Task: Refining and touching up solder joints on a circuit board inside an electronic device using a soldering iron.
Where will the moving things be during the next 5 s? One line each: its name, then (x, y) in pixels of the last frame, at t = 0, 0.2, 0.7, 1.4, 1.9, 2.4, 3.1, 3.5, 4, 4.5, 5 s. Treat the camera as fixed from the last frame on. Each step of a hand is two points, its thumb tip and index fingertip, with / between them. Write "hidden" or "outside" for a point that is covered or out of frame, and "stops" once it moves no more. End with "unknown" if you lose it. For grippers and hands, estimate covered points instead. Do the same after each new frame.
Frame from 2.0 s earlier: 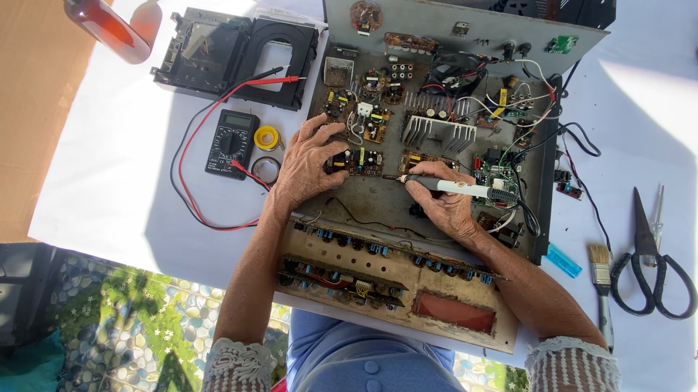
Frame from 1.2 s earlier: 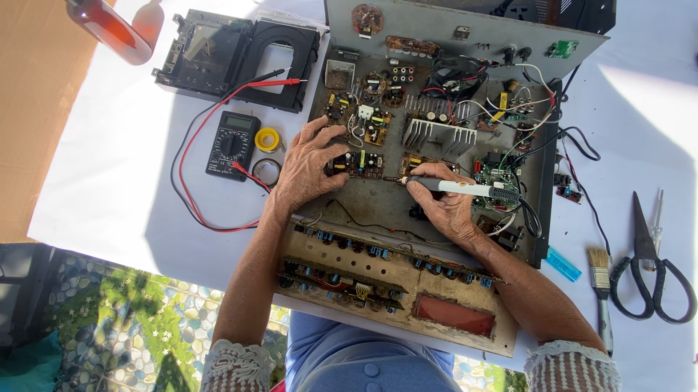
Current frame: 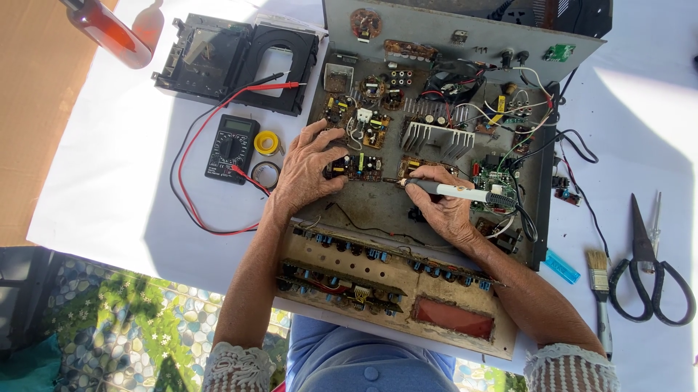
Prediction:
right hand: (405, 181)/(413, 167) (404, 180)/(412, 166) (404, 184)/(416, 166) (398, 192)/(413, 164) stops

